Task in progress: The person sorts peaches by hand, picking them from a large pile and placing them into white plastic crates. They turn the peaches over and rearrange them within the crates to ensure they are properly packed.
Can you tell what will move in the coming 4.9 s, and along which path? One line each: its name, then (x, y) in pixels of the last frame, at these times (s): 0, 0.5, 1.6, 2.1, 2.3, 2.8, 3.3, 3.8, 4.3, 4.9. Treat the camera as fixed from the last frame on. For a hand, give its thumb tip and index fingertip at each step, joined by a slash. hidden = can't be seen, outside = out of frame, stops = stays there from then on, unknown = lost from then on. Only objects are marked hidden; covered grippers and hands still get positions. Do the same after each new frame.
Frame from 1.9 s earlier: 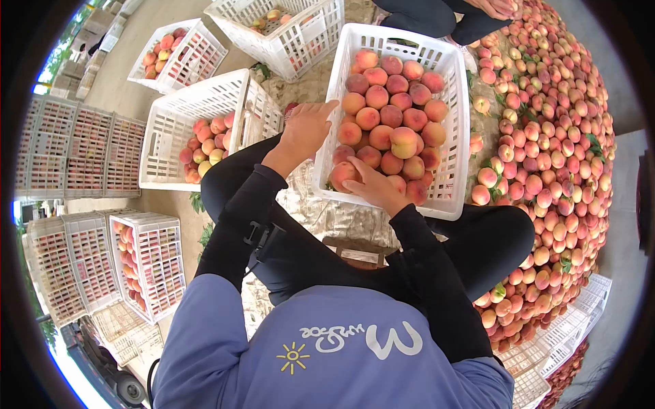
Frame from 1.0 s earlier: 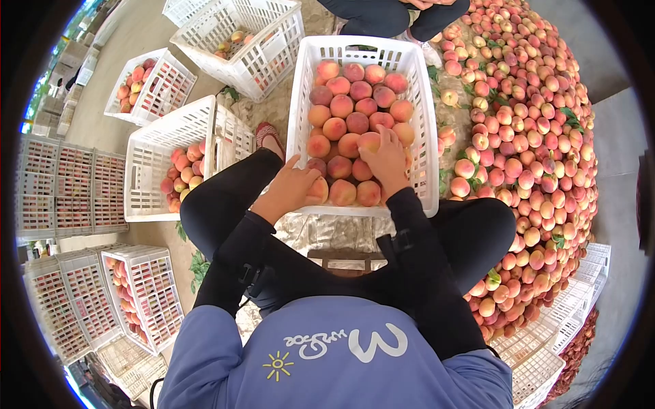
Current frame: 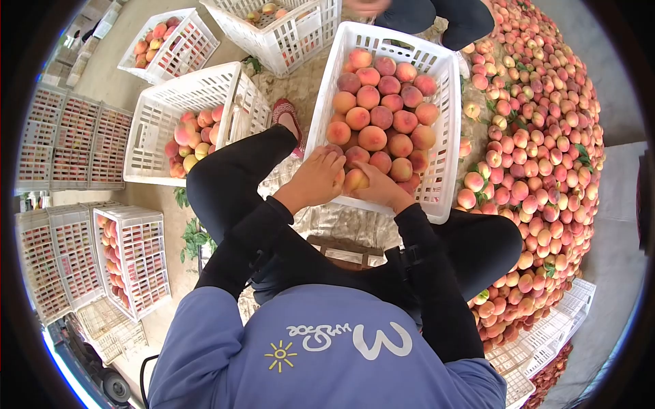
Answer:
pink-orange peach: (342, 173) (351, 171) (347, 178) (352, 183) (355, 181) (351, 182) hidden hidden hidden hidden
yellow and red peach: (355, 181) (392, 162) (356, 136) (354, 136) (350, 135) (372, 184) (379, 189) (386, 187) stops
red-blushed peach: hidden hidden hidden hidden hidden hidden hidden hidden (458, 236) (489, 242)
left hand: (342, 176)/(343, 158) (361, 183)/(349, 164) (338, 177)/(345, 155) (338, 190)/(359, 170) (341, 187)/(359, 171) (339, 182)/(351, 168) (372, 189)/(382, 173) (383, 196)/(389, 177) stops
right hand: (351, 190)/(353, 164) (411, 149)/(388, 154) (351, 190)/(355, 169) (356, 152)/(366, 129) (348, 149)/(352, 120) (370, 196)/(380, 169) (400, 184)/(408, 165) (509, 242)/(518, 235) (450, 235)/(466, 233) (501, 246)/(489, 235)

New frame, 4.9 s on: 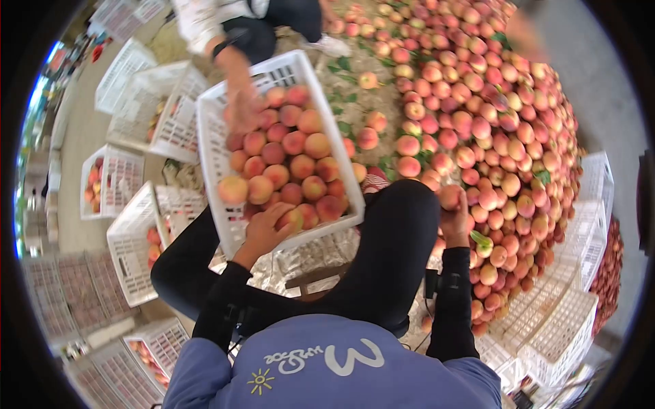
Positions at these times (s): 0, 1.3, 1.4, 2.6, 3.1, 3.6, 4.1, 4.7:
red-blushed peach: (450, 197) (311, 212) (308, 213) hidden hidden hidden hidden (318, 213)
pink-orange peach: hidden hidden hidden (463, 258) (448, 209) hidden hidden hidden
small yellow-orange peach: hidden hidden hidden (407, 292) (407, 292) (407, 292) (407, 292) (423, 220)
left hand: (293, 227)/(292, 208) (293, 226)/(292, 208) (293, 226)/(293, 206) (287, 225)/(291, 206) (292, 234)/(294, 214) (306, 229)/(306, 206) (282, 230)/(288, 210) (304, 229)/(306, 201)
right hand: (465, 194)/(448, 190) (301, 203)/(307, 194) (301, 213)/(306, 202) (472, 259)/(464, 258) (464, 207)/(453, 205) (448, 144)/(432, 140) (418, 290)/(408, 297) (437, 214)/(423, 210)

